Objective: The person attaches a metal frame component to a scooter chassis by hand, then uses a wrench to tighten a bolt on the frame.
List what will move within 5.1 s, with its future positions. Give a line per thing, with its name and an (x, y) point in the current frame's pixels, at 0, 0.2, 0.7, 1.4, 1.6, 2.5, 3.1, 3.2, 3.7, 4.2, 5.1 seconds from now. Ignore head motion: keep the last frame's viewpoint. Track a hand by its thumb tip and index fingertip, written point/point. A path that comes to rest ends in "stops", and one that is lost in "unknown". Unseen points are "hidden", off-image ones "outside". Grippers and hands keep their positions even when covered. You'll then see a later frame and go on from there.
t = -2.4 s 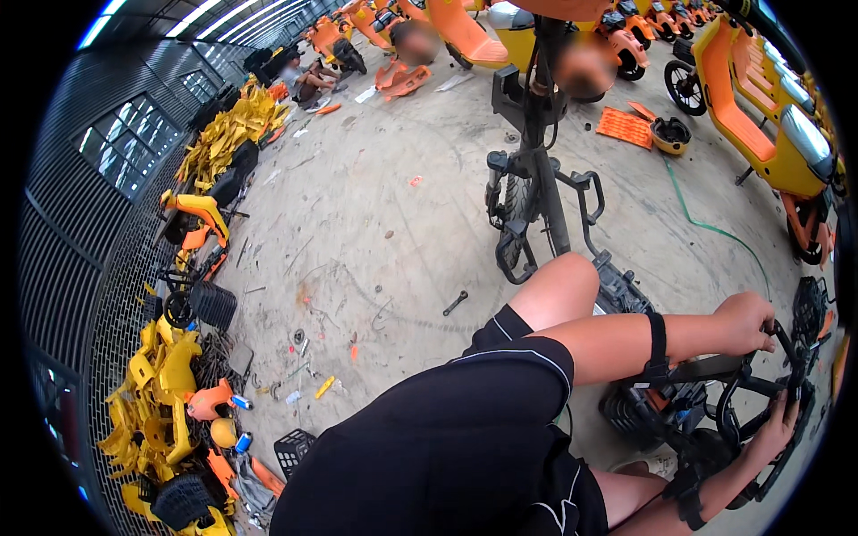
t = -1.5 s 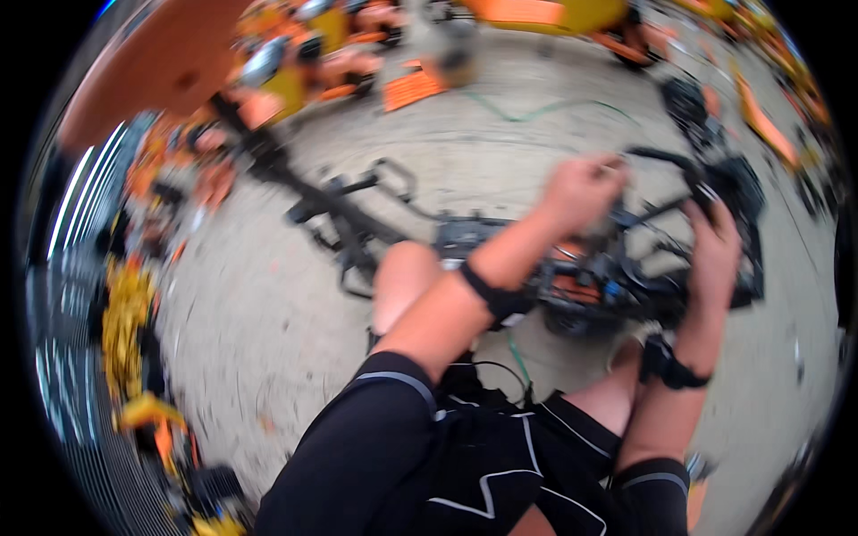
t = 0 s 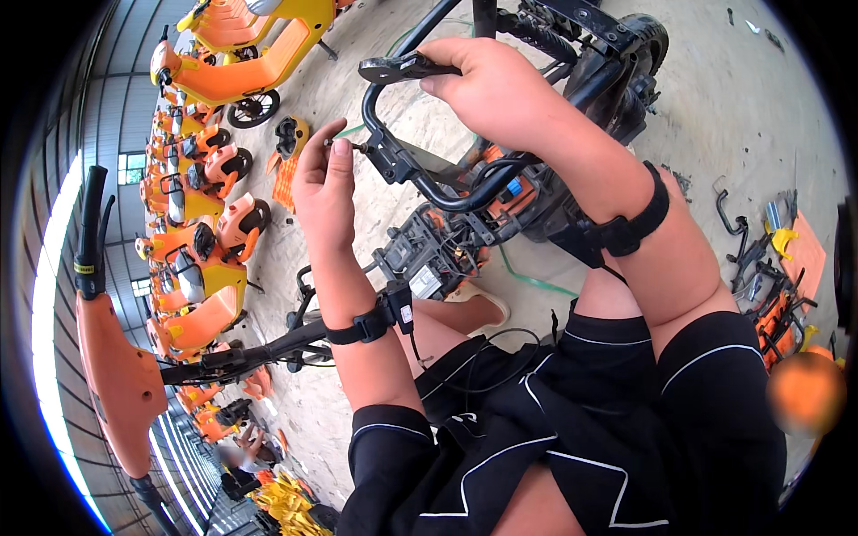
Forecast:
flat black metal bracket bar: (406, 67) (404, 69) (406, 67) (405, 69) (404, 67) (404, 69) (403, 69) (404, 70) (397, 69) (382, 41) outside
slim metal driver bit: (335, 143) (334, 146) (337, 146) (339, 145) (331, 146) (331, 148) (327, 145) (327, 144) (334, 144) (343, 147) (357, 131)
left hand: (344, 139)/(343, 126) (344, 139)/(345, 134) (344, 140)/(343, 135) (333, 142)/(344, 133) (336, 138)/(340, 137) (334, 139)/(337, 142) (336, 135)/(337, 143) (339, 133)/(341, 135) (348, 131)/(344, 147) (357, 143)/(359, 144) (369, 119)/(373, 125)
right hand: (427, 82)/(419, 62) (428, 83)/(414, 66) (429, 81)/(416, 65) (431, 82)/(414, 67) (430, 81)/(414, 68) (430, 81)/(414, 68) (429, 83)/(414, 74) (428, 82)/(414, 74) (426, 81)/(417, 66) (445, 66)/(405, 33) outside

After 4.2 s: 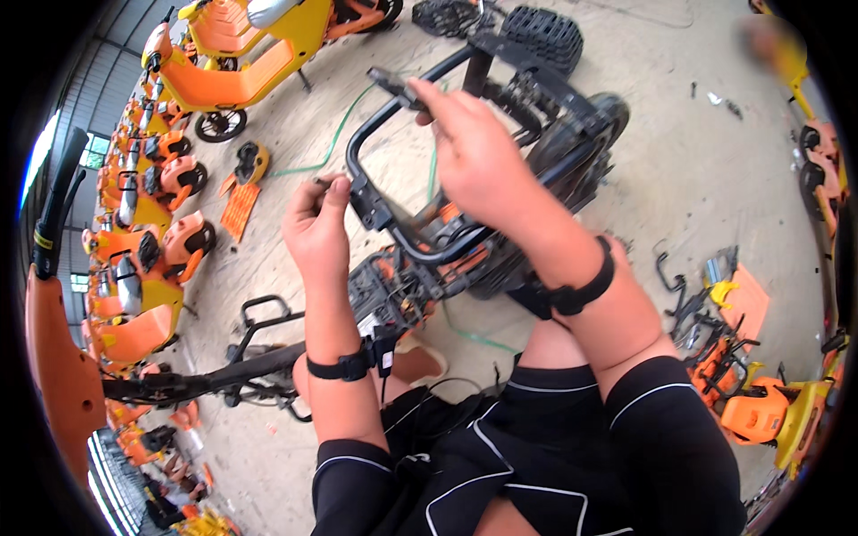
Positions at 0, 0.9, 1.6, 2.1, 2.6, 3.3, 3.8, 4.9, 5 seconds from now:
flat black metal bracket bar: (401, 90) (504, 46) (557, 82) stops
slim metal driver bit: (326, 182) (339, 169) (352, 172) (367, 172) (366, 175) (365, 161) (362, 161) (352, 165) (348, 166)
left hand: (341, 181)/(340, 182) (354, 159)/(354, 166) (368, 165)/(365, 169) (379, 187)/(368, 166) (377, 178)/(373, 161) stops
right hand: (444, 125)/(417, 86) (543, 63)/(544, 59) (402, 129)/(415, 100) (348, 167)/(356, 158) (346, 170)/(364, 157) (347, 160)/(349, 150) (345, 164)/(343, 151) (349, 155)/(333, 136) (345, 160)/(329, 141)

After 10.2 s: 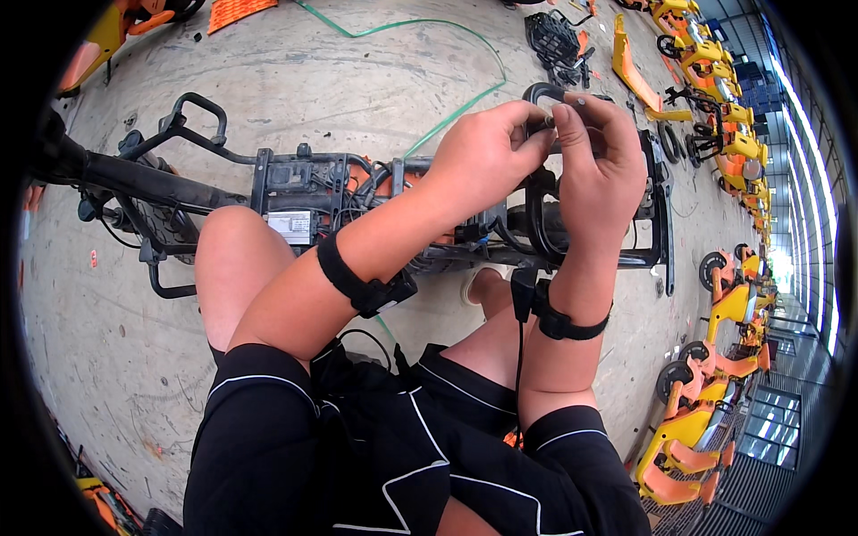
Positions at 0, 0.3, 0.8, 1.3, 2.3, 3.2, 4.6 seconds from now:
right hand: (563, 110)/(571, 94) (570, 108)/(580, 87) (565, 111)/(572, 88) (567, 113)/(578, 85) (571, 113)/(582, 88) (578, 113)/(588, 93) (583, 112)/(590, 91)

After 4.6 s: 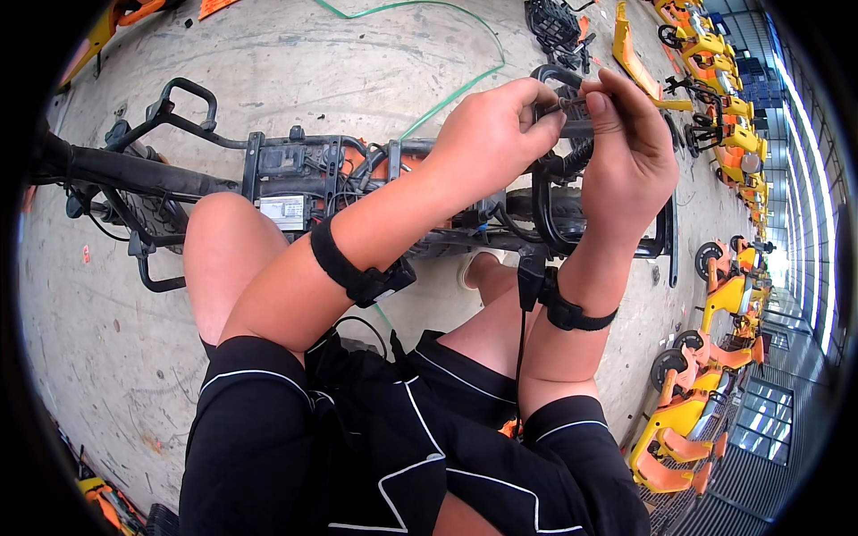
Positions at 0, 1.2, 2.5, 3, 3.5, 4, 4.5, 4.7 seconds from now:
slim metal driver bit: (578, 102) (583, 89) (579, 97) (581, 100) (584, 98) (653, 131) (636, 144) (624, 195)
small dark bolts: (550, 109) (544, 109) (548, 108) (551, 107) (547, 108) (523, 51) (385, 133) (379, 144)
left hand: (560, 124)/(548, 109) (560, 120)/(552, 112) (560, 123)/(549, 110) (557, 122)/(545, 112) (553, 124)/(544, 106) (529, 68)/(534, 75) (383, 86)/(424, 98) (361, 82)/(404, 106)
right hand: (595, 96)/(603, 74) (568, 90)/(575, 72) (582, 90)/(591, 64) (582, 95)/(592, 67) (582, 100)/(590, 65) (641, 135)/(656, 109) (645, 143)/(648, 116) (635, 180)/(630, 163)

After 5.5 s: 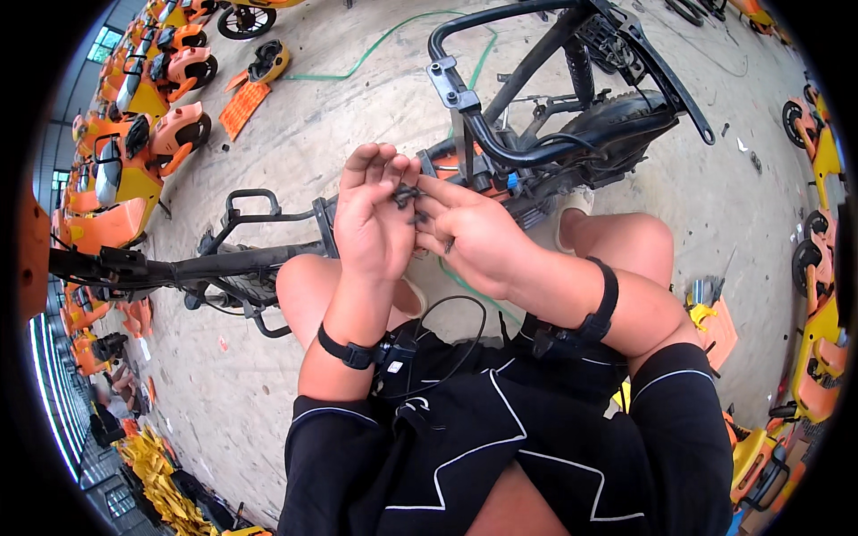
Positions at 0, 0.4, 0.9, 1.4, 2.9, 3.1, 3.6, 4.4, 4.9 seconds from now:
slim metal driver bit: (448, 245) (447, 228) (467, 223) (463, 229) hidden hidden hidden hidden hidden
small dark bolts: (406, 196) (415, 201) (433, 206) (434, 214) hidden hidden hidden hidden hidden
left hand: (379, 183)/(375, 148) (377, 188)/(361, 148) (426, 208)/(429, 183) (412, 206)/(402, 191) (378, 162)/(387, 170) (370, 162)/(386, 173) (425, 196)/(436, 196) (380, 177)/(388, 179) (371, 177)/(384, 175)
right hand: (434, 231)/(402, 181) (436, 215)/(402, 174) (452, 213)/(409, 186) (453, 221)/(405, 195) (625, 280)/(621, 275) (628, 273)/(623, 272) (604, 333)/(598, 331) (481, 345)/(482, 343) (497, 371)/(495, 370)

